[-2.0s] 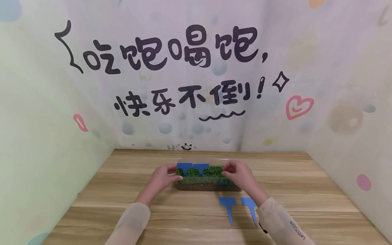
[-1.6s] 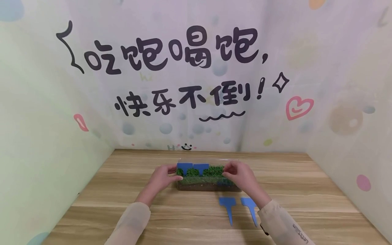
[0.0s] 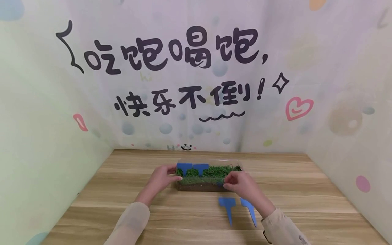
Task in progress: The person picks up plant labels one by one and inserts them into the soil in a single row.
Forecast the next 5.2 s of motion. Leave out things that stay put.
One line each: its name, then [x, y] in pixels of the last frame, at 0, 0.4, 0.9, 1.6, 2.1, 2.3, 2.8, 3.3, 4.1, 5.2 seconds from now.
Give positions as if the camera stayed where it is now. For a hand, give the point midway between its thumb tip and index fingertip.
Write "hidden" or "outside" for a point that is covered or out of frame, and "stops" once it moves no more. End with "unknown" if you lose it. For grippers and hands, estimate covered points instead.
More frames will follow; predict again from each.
blue T-shaped plant label: [228, 206] [228, 206] [228, 206] [228, 206] [228, 206] [227, 205] [227, 204] [226, 205] [225, 202] [225, 197]
right hand: [223, 185] [224, 189] [225, 196] [226, 201] [228, 206] [229, 207] [229, 208] [231, 207] [231, 206] [231, 200]

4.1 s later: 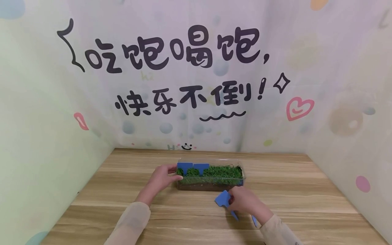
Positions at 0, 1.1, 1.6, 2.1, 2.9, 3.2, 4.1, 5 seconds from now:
blue T-shaped plant label: [225, 201] [225, 196] [225, 194] [225, 191] [223, 184] [222, 181] [222, 170] [220, 161]
right hand: [231, 206] [231, 200] [229, 199] [229, 196] [227, 188] [224, 185] [221, 173] [219, 164]

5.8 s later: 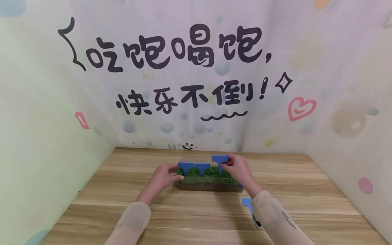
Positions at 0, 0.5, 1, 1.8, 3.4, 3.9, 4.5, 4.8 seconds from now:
right hand: [220, 164] [219, 165] [219, 165] [220, 168] [220, 170] [223, 168] [232, 169] [235, 171]

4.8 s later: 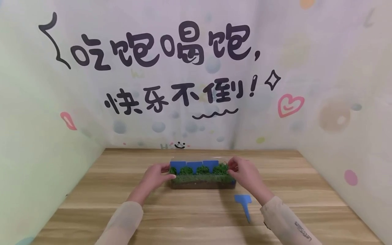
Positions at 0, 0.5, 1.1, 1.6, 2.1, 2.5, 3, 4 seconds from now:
right hand: [227, 169] [232, 177] [235, 182] [237, 186] [239, 191] [240, 194] [240, 196] [242, 199]

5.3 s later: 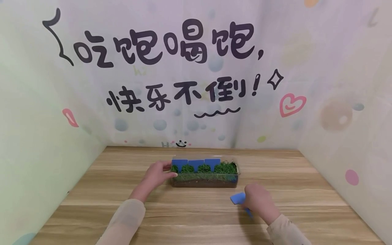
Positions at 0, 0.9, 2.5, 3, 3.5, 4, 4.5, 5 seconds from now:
blue T-shaped plant label: [241, 200] [240, 197] [239, 189] [238, 184] [237, 179] [235, 172] [233, 167] [233, 162]
right hand: [245, 204] [243, 204] [241, 195] [238, 191] [237, 186] [236, 180] [235, 173] [232, 167]

